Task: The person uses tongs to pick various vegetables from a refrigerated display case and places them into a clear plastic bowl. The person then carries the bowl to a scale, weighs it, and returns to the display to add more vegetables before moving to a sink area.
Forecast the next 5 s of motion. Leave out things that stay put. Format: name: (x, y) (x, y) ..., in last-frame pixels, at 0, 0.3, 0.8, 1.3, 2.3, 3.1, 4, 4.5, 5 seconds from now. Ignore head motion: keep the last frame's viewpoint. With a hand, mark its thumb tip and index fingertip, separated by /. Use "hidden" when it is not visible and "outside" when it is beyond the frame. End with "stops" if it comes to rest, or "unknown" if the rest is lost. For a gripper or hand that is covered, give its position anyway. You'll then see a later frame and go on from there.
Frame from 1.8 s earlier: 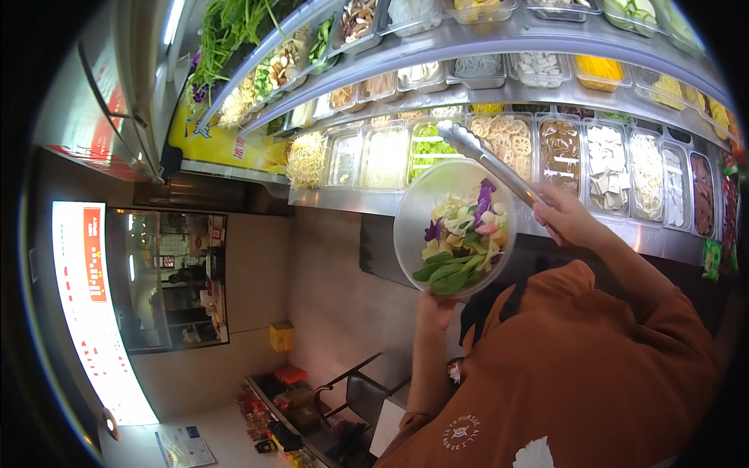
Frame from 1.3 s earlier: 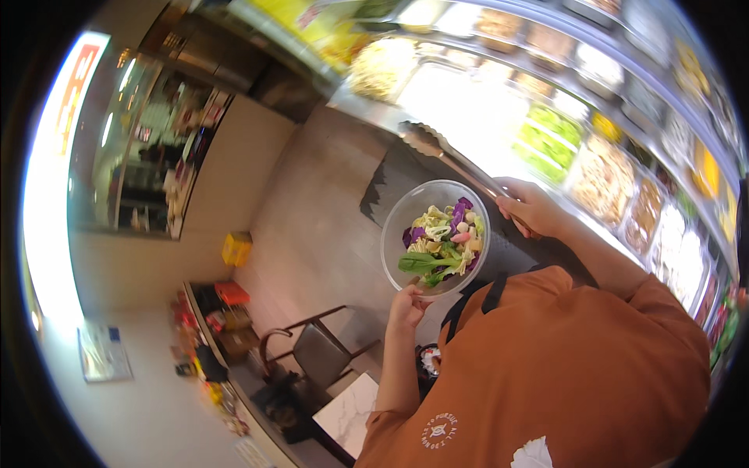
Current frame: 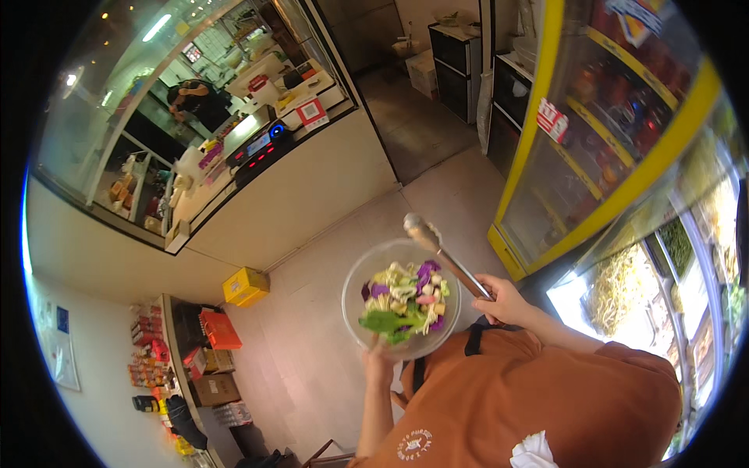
metal tongs: (448, 257) (473, 164) (467, 80) (457, 51) (454, 35) (462, 46) (443, 81) (365, 183) (424, 338)
clear plastic bowl with cabbage and leafy greens: (401, 300) (409, 158) (408, 70) (425, 21) (449, 12) (449, 12) hidden hidden hidden
clear plastic bowl: hidden (540, 60) (540, 60) (540, 60) (540, 60) (540, 60) (488, 88) (433, 168) (473, 276)
left hand: (386, 348)/(379, 329) (379, 204)/(379, 194) (384, 104)/(387, 107) (406, 38)/(409, 41) (429, 36)/(424, 39) (531, 50)/(532, 53) (498, 65)/(511, 77) (467, 139)/(483, 165) (495, 221)/(517, 249)
right hand: (475, 306)/(469, 283) (471, 199)/(475, 186) (461, 96)/(467, 94) (449, 59)/(457, 59) (439, 37)/(449, 39) (439, 46)/(445, 50) (442, 74)/(449, 80) (377, 155)/(381, 172) (423, 292)/(425, 309)

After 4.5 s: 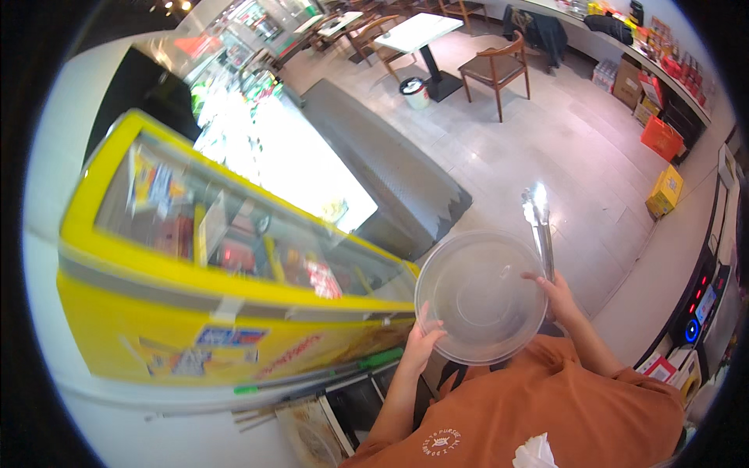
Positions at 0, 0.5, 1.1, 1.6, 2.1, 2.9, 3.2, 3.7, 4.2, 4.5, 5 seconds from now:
metal tongs: (542, 240) (454, 130) (368, 83) (325, 131) (316, 173) (294, 164) (276, 146) (283, 152) (298, 184) (296, 179) (282, 148)
clear plastic bowl: (481, 297) (436, 196) (374, 132) (365, 166) (360, 170) (343, 159) (324, 167) (332, 176) (344, 164) (343, 163) (326, 170)
bunch of bean sprouts: hidden hidden hidden hidden hidden (282, 182) (262, 162) (334, 174) (349, 164) (347, 162) (327, 165)
small bunch of bean sprouts: hidden hidden hidden hidden hidden hidden hidden hidden hidden (287, 194) (274, 163)
left hand: (439, 333)/(425, 304) (417, 235)/(400, 222) (368, 150)/(353, 159) (388, 157)/(379, 182) (384, 158)/(381, 182) (360, 145)/(366, 161) (336, 150)/(340, 169) (352, 157)/(359, 176) (370, 141)/(375, 162) (368, 142)/(371, 163) (340, 157)/(344, 171)
right hand: (539, 278)/(533, 270) (462, 154)/(461, 152) (378, 89)/(380, 94) (339, 117)/(340, 122) (325, 161)/(323, 161) (299, 154)/(303, 155) (282, 133)/(283, 141) (288, 142)/(291, 146) (303, 174)/(307, 175) (300, 169)/(304, 173) (289, 132)/(287, 143)

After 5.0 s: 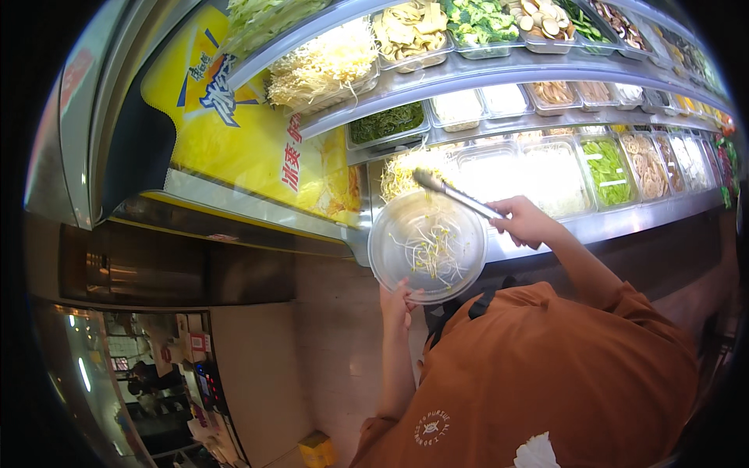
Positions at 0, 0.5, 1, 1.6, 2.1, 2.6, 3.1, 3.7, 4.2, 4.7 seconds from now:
metal tongs: (462, 198) (484, 198) (453, 187) (461, 191) (480, 185) (461, 186) (484, 181) (499, 202) (535, 204) (568, 241)
clear plastic bowl: (427, 247) (404, 249) (406, 272) (423, 244) (405, 249) (398, 272) (417, 252) (424, 217) (418, 232) (429, 235)
bunch of bean sprouts: (431, 253) (412, 252) (413, 276) (428, 249) (412, 252) (405, 277) (425, 257) (425, 224) (411, 245) (414, 247)
small bunch of bean sprouts: (419, 180) (413, 243) (414, 269) (429, 242) (414, 246) (407, 271) (426, 251) hidden hidden hidden
small bunch of bean sprouts: hidden hidden hidden hidden hidden (437, 169) (442, 143) (435, 214) (414, 238) (417, 241)
left hand: (406, 281)/(394, 274) (393, 295)/(371, 281) (396, 322)/(373, 306) (403, 282)/(391, 273) (389, 291)/(371, 284) (386, 315)/(369, 309) (398, 290)/(385, 283) (407, 262)/(385, 246) (402, 282)/(398, 255) (403, 279)/(392, 249)
right hand: (496, 223)/(482, 210) (499, 214)/(500, 216) (460, 201)/(467, 204) (496, 216)/(482, 208) (488, 195)/(489, 201) (469, 196)/(472, 200) (500, 199)/(492, 194) (527, 234)/(519, 220) (544, 230)/(541, 230) (569, 255)/(567, 261)

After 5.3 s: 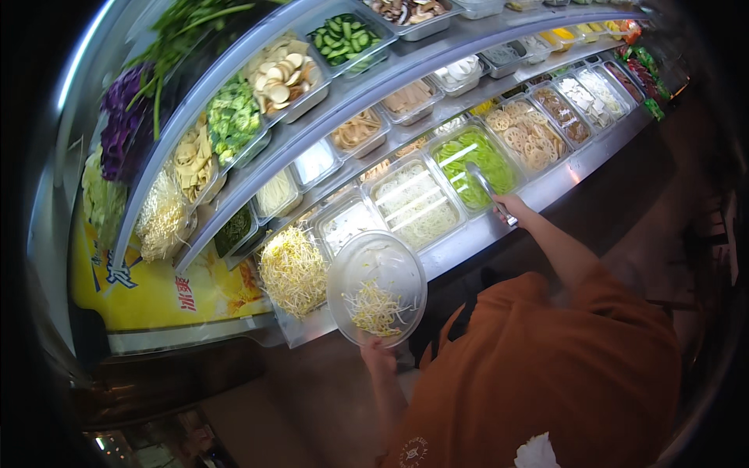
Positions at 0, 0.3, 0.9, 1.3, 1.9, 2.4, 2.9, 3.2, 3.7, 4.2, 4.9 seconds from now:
metal tongs: (489, 192) (475, 184) (489, 176) (483, 182) (497, 190) (503, 179) (505, 177) (535, 176) (548, 167) (548, 147) (559, 137)
clear plastic bowl: (377, 289) (411, 281) (425, 234) (404, 239) (426, 220) (434, 234) (451, 229) (457, 213) (458, 199) (463, 203) (496, 190)
bunch of bean sprouts: (374, 309) (408, 302) (415, 250) (401, 237) (420, 223) (428, 236) (446, 231) (446, 209) (449, 188) (453, 193) (487, 188)
small bunch of bean sprouts: (374, 303) (408, 296) hidden hidden hidden hidden hidden hidden hidden hidden hidden
green vegetable slice: hidden hidden (422, 182) (440, 235) (458, 224) (466, 227) (483, 225) (487, 212) (492, 193) (493, 198) (521, 188)
green vegetable slice: hidden hidden hidden hidden hidden hidden (476, 153) (462, 236) (482, 224) (481, 228) (515, 218)
left hand: (379, 341)/(365, 322) (411, 334)/(394, 312) (414, 281)/(401, 269) (397, 282)/(380, 275) (409, 258)/(395, 253) (428, 274)/(411, 268) (445, 267)/(427, 263) (449, 247)/(432, 244) (454, 239)/(423, 232) (454, 246)/(422, 235) (492, 223)/(466, 224)
right hand: (493, 196)/(494, 208) (477, 189)/(479, 196) (514, 191)/(512, 199) (487, 188)/(488, 198) (521, 205)/(519, 213) (505, 183)/(507, 194) (516, 189)/(515, 195) (546, 185)/(544, 192) (558, 179)/(554, 184) (561, 166)/(561, 168) (573, 155)/(570, 149)

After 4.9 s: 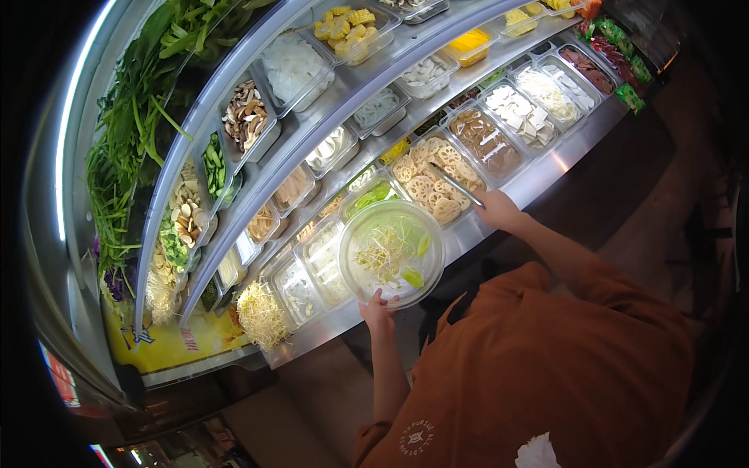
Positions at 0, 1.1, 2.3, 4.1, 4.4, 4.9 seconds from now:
metal tongs: (460, 187) (514, 193) (544, 153) (537, 140) (536, 132) (548, 126)
clear plastic bowl: (392, 254) (403, 219) (464, 204) (486, 188) (494, 185) (498, 172)
bunch of bean sprouts: (382, 254) (403, 216) (457, 200) (481, 180) (487, 177) (489, 166)
green vegetable slice: (423, 246) (445, 216) (496, 186) (519, 173) (524, 171) (528, 160)
green vegetable slice: (413, 278) (423, 248) hidden hidden hidden hidden
lotus root slice: (433, 170) (430, 225) (490, 215) (512, 202) (519, 201) (522, 187)
brown vegetable slice: hidden hidden (477, 225) (497, 210) (503, 209) (507, 194)
brown vegetable slice: hidden hidden hidden (478, 218) (486, 216) (490, 202)
left hand: (380, 291)/(363, 288) (387, 256)/(368, 249) (464, 240)/(440, 244) (480, 223)/(463, 225) (489, 220)/(466, 223) (492, 203)/(474, 205)
right hand: (478, 207)/(476, 198) (520, 208)/(518, 212) (550, 158)/(552, 165) (552, 154)/(553, 150) (551, 147)/(554, 146) (570, 135)/(568, 141)

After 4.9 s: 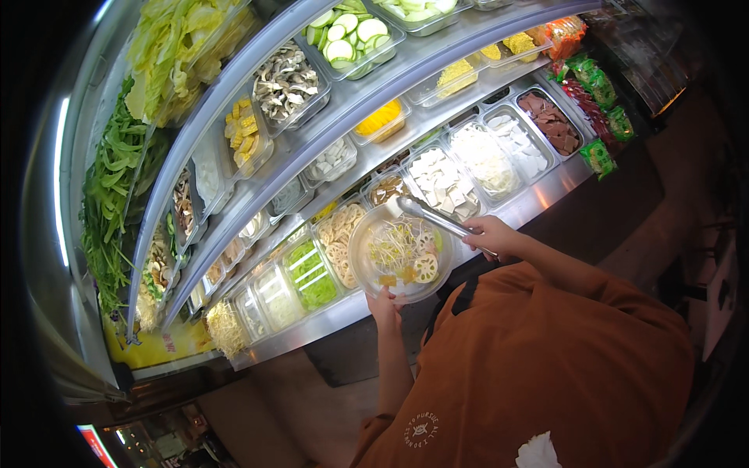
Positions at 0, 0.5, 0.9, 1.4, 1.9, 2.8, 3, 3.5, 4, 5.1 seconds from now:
metal tongs: (445, 221) (484, 227) (482, 221) (515, 191) (529, 182) (524, 196) (525, 192) (523, 172) (493, 184) (407, 44)
clear plastic bowl: (401, 252) (398, 248) (407, 242) (417, 230) (426, 226) (426, 224) (426, 225) (429, 216) (423, 204) (415, 201)
bunch of bean sprouts: (393, 246) (388, 235) (399, 228) (410, 215) (418, 212) (419, 211) (418, 210) (420, 203) (416, 194) (407, 189)
green vegetable slice: (438, 240) (434, 235) (444, 232) (456, 221) hidden hidden hidden hidden hidden hidden
lotus root slice: (425, 268) (422, 264) (429, 261) (440, 250) (446, 247) (448, 244) (447, 245) (452, 238) (451, 224) (448, 220)
brown vegetable slice: (407, 274) (403, 269) (411, 264) (420, 253) (425, 249) (427, 246) (426, 248) (430, 242) hidden (424, 232)
brown vegetable slice: (387, 281) (383, 275) (390, 269) (399, 256) (406, 252) (406, 249) (405, 250) (408, 244) (405, 235) (400, 238)
white tofu square: (394, 206) (389, 258) (398, 252) (407, 238) (414, 232) (414, 231) (414, 232) (418, 225) hidden hidden
white tofu square: hidden hidden (450, 193) (437, 222) (444, 218) (447, 216) (446, 217) (450, 209) hidden hidden
bunch of white vegetable strips: hidden hidden hidden hidden (503, 153) (434, 214) (433, 215) (433, 205) (428, 193) (422, 180)
bunch of white vegetable strips: hidden hidden hidden hidden hidden hidden (507, 173) (483, 136) (425, 180) (423, 172)
left hand: (385, 285)/(373, 281) (383, 282)/(372, 278) (390, 276)/(378, 269) (397, 261)/(386, 256) (402, 257)/(392, 249) (403, 255)/(391, 246) (402, 256)/(391, 248) (406, 249)/(396, 242) (403, 246)/(384, 235) (398, 256)/(374, 240)
right hand: (468, 235)/(468, 237) (491, 231)/(493, 241) (501, 243)/(494, 241) (525, 212)/(531, 217) (542, 203)/(542, 208) (536, 215)/(541, 219) (538, 209)/(539, 214) (551, 208)/(544, 198) (532, 221)/(522, 204) (433, 56)/(438, 60)

